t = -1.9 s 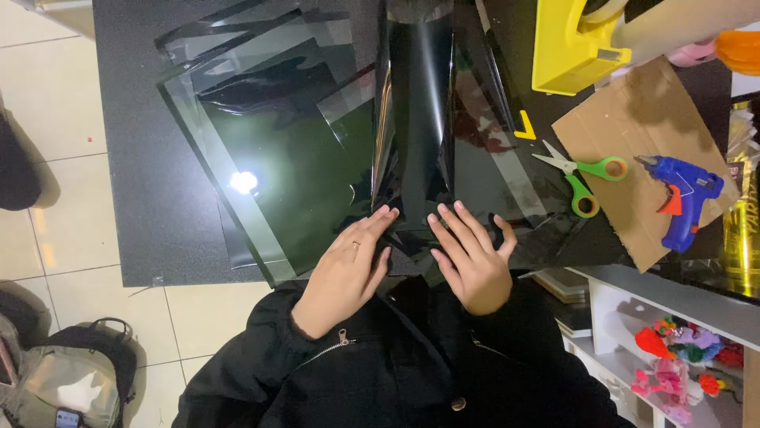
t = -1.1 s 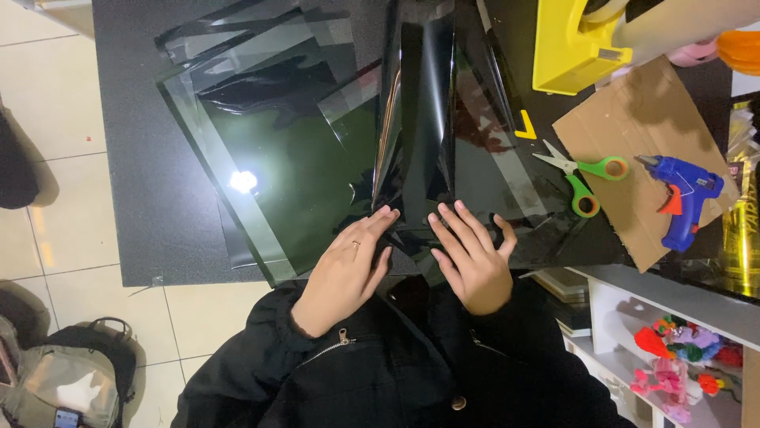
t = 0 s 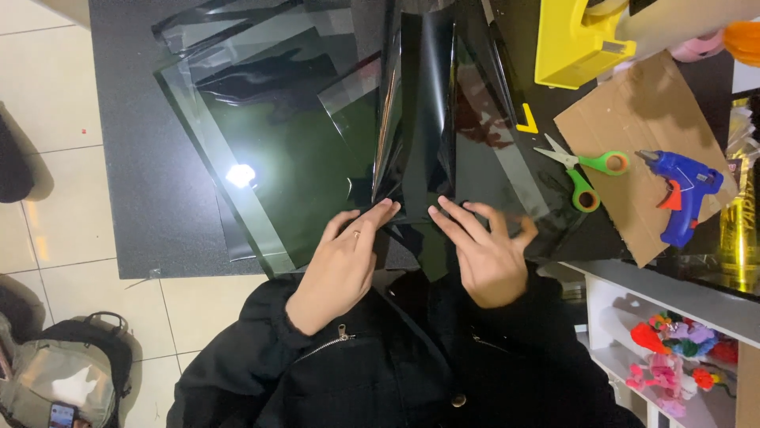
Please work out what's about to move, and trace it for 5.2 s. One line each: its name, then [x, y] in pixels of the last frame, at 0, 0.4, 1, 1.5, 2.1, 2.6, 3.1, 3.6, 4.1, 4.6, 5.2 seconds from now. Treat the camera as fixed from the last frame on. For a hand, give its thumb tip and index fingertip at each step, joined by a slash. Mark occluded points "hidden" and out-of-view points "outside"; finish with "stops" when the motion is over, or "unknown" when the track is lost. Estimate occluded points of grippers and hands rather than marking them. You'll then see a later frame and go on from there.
left hand: [363, 243]/[389, 207] [357, 247]/[384, 199] [358, 245]/[385, 196] [356, 245]/[386, 195] [356, 243]/[387, 195] [382, 245]/[411, 212] [402, 245]/[430, 217] [400, 244]/[428, 210] [380, 240]/[411, 197] stops
right hand: [457, 231]/[433, 208] [475, 223]/[433, 213] [466, 208]/[436, 213] [449, 222]/[435, 214] [465, 215]/[435, 214] [473, 217]/[439, 211] stops

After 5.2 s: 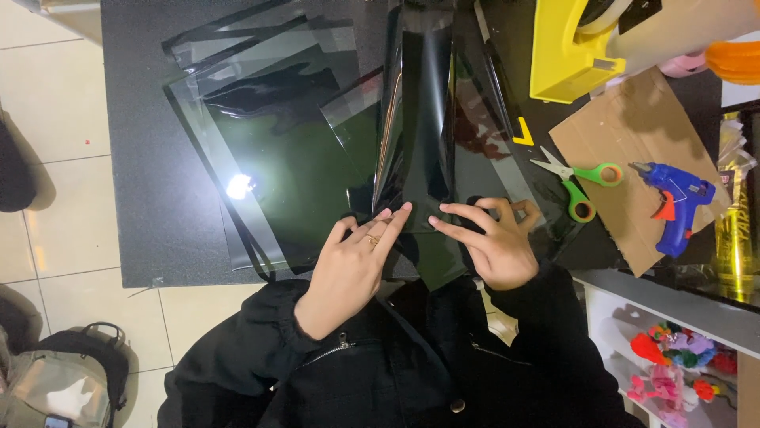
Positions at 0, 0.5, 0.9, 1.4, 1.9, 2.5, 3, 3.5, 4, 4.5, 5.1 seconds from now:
left hand: [379, 246]/[407, 207] [379, 245]/[407, 206] [378, 246]/[408, 207] [378, 246]/[407, 206] [379, 248]/[407, 210] [369, 243]/[403, 205] [367, 248]/[395, 202] [375, 221]/[391, 190] [368, 223]/[389, 189] [361, 230]/[388, 191] [362, 229]/[397, 195]
right hand: [469, 227]/[435, 223] [470, 228]/[434, 222] [471, 227]/[435, 221] [471, 228]/[435, 221] [470, 227]/[432, 220] [462, 222]/[433, 222] [464, 217]/[436, 218] [465, 216]/[436, 222] [455, 215]/[436, 224] [449, 224]/[435, 223] [452, 225]/[437, 221]

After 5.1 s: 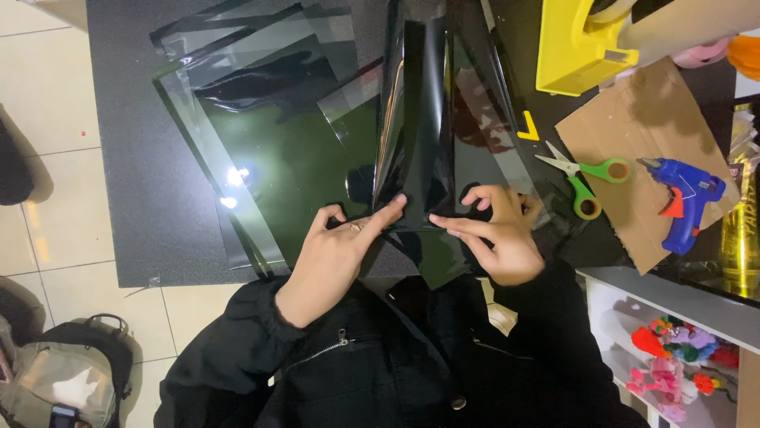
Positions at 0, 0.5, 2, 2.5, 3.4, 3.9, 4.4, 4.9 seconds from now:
left hand: [363, 230]/[398, 195] [370, 234]/[403, 215] [375, 227]/[402, 215] [376, 228]/[402, 214] [362, 235]/[395, 193] [366, 238]/[397, 194] [387, 244]/[409, 218] [410, 257]/[432, 224]
right hand: [454, 223]/[440, 219] [462, 224]/[437, 216] [435, 218]/[436, 216] [435, 218]/[438, 217] [460, 209]/[435, 220] [457, 210]/[435, 218] stops

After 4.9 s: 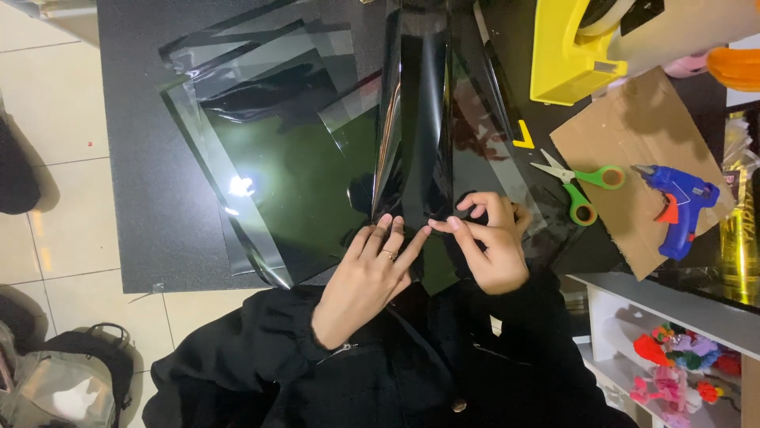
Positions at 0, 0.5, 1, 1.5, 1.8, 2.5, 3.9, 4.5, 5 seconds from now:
left hand: [409, 263]/[429, 230] [414, 269]/[427, 232] [414, 277]/[422, 235] [413, 277]/[425, 230] [409, 270]/[425, 231] [386, 265]/[400, 249] [399, 262]/[425, 232] [397, 254]/[430, 233] [388, 246]/[407, 221]
right hand: [448, 220]/[439, 232] [462, 258]/[444, 223] [412, 250]/[371, 212] [393, 211]/[352, 161] [385, 179]/[342, 126] [406, 306]/[356, 247] [384, 190]/[345, 147] [460, 249]/[439, 237] [456, 249]/[435, 235]

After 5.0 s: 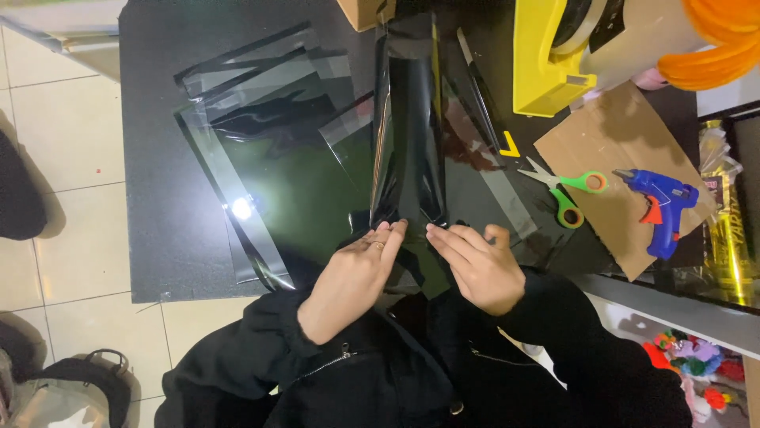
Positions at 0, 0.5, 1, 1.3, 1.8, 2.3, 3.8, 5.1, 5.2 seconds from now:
piece of clear tape: hidden hidden hidden hidden [586, 58] [588, 95] [426, 238] [429, 205] [432, 204]
left hand: [384, 249]/[402, 225] [394, 257]/[421, 235] [389, 267]/[421, 235] [386, 268]/[420, 235] [386, 265]/[420, 233] [386, 266]/[420, 234] [385, 259]/[421, 238] [395, 246]/[415, 233] [395, 246]/[416, 233]
right hand: [449, 251]/[429, 238] [448, 252]/[426, 237] [518, 190]/[509, 172] [595, 52]/[594, 74] [606, 46]/[600, 57] [574, 103]/[563, 111] [433, 238]/[418, 217] [438, 231]/[426, 235] [439, 238]/[431, 236]

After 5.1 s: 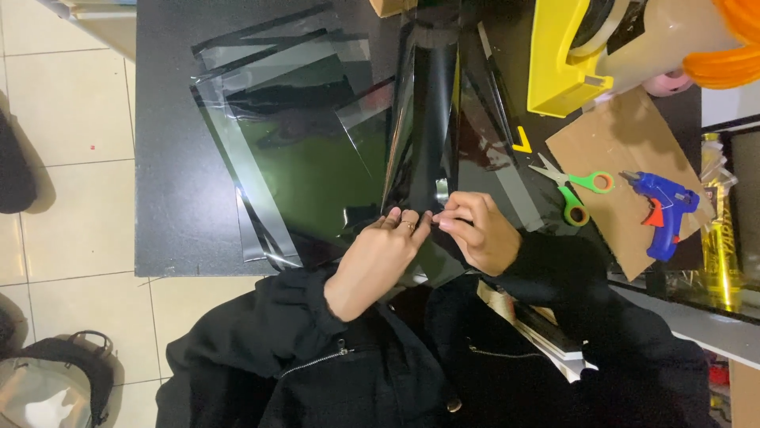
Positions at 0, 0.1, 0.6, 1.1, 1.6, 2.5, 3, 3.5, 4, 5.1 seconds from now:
piece of clear tape: [442, 193] [445, 191] [445, 206] [445, 222] [445, 239] [433, 234] [458, 201] [459, 214] [462, 228] hidden
left hand: [404, 232]/[425, 220] [405, 232]/[426, 221] [405, 224]/[427, 219] [409, 221]/[424, 223] [407, 220]/[429, 217] [399, 220]/[425, 218] [401, 219]/[428, 217] [403, 210]/[425, 215] [410, 206]/[429, 210] [409, 228]/[430, 213]
right hand: [448, 220]/[439, 221] [449, 226]/[444, 222] [445, 237]/[434, 225] [460, 232]/[424, 218] [451, 261]/[443, 242] [439, 229]/[448, 211] [459, 227]/[469, 234] [457, 233]/[466, 245] [481, 240]/[485, 219] [507, 215]/[512, 195]

